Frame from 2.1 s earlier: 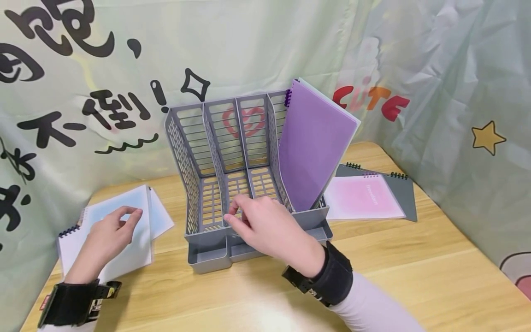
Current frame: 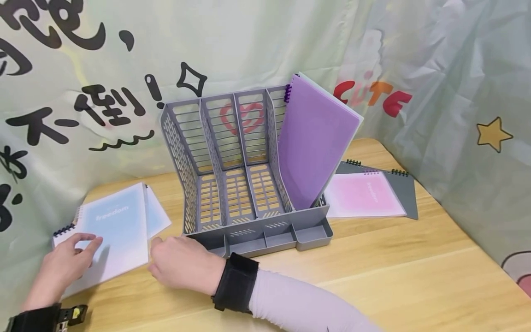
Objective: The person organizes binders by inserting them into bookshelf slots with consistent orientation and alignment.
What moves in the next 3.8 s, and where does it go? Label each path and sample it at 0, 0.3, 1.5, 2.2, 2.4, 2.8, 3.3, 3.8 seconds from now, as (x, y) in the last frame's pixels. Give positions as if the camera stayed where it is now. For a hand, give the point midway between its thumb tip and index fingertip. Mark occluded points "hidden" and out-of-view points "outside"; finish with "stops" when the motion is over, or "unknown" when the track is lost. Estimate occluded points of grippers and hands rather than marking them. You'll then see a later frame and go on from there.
left hand: (98, 239) (90, 241) (72, 245) (73, 242) (77, 241) unknown
right hand: (158, 264) (146, 271) (142, 264) (144, 259) stops

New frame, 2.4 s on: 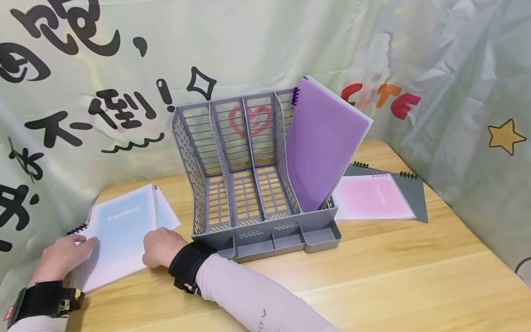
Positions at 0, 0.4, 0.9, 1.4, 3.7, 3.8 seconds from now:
light blue notebook with clear binding: (118, 235) (119, 236) (121, 237) (123, 241) (120, 247) (119, 247)

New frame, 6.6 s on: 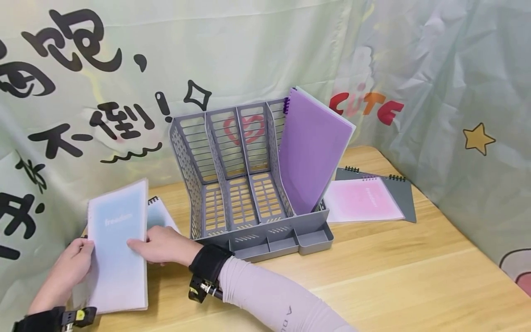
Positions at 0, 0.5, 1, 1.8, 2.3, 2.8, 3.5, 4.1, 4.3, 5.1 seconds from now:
light blue notebook with clear binding: (117, 246) (120, 247) (125, 248) (133, 243) (141, 236) (154, 225) (170, 216) (193, 201) (199, 197) (218, 186)
left hand: (91, 243) (95, 239) (102, 237) (114, 227) (121, 222) (132, 216) (147, 211) (165, 208) (171, 208) (185, 209)
right hand: (140, 251) (140, 251) (142, 253) (147, 247) (159, 240) (178, 228) (198, 220) (222, 210) (229, 207) (239, 202)

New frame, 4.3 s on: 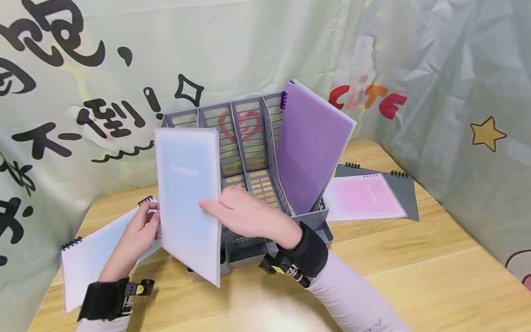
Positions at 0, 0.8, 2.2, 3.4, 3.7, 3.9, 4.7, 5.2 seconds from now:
light blue notebook with clear binding: (189, 201) (210, 189) (237, 173) (258, 161) (261, 159) (264, 158) (278, 148) (286, 146)
left hand: (164, 209) (178, 210) (190, 208) stops
right hand: (221, 212) (232, 206) (248, 184) (269, 179) (273, 180) (274, 177) (287, 168) (295, 169)

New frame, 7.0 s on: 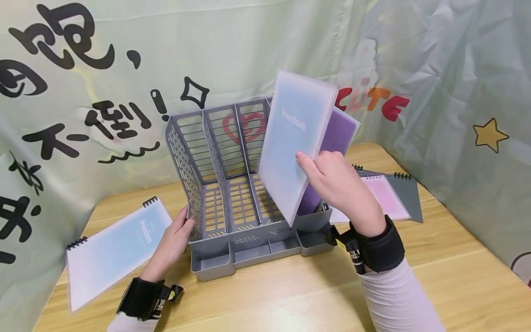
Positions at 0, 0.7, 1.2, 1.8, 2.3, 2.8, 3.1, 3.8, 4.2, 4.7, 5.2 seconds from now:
light blue notebook with clear binding: (294, 142) (287, 141) (285, 140) (279, 143) (277, 146) (275, 148) (274, 150) (271, 154) stops
right hand: (316, 167) (303, 167) (304, 167) (299, 170) (296, 171) (293, 171) (291, 172) (288, 175) stops

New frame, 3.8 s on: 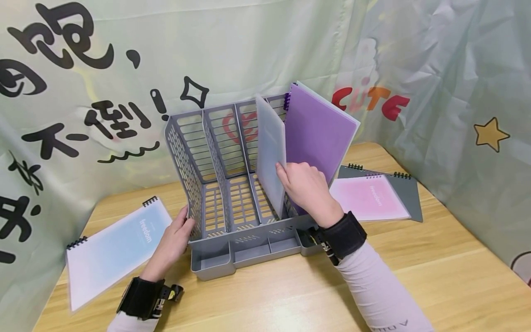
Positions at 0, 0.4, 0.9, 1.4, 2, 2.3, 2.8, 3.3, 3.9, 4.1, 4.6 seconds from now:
right hand: (288, 175) (287, 176) (287, 176) (286, 178) (286, 181) (287, 182) (289, 183) (288, 184) (288, 186) (290, 186) (292, 189)

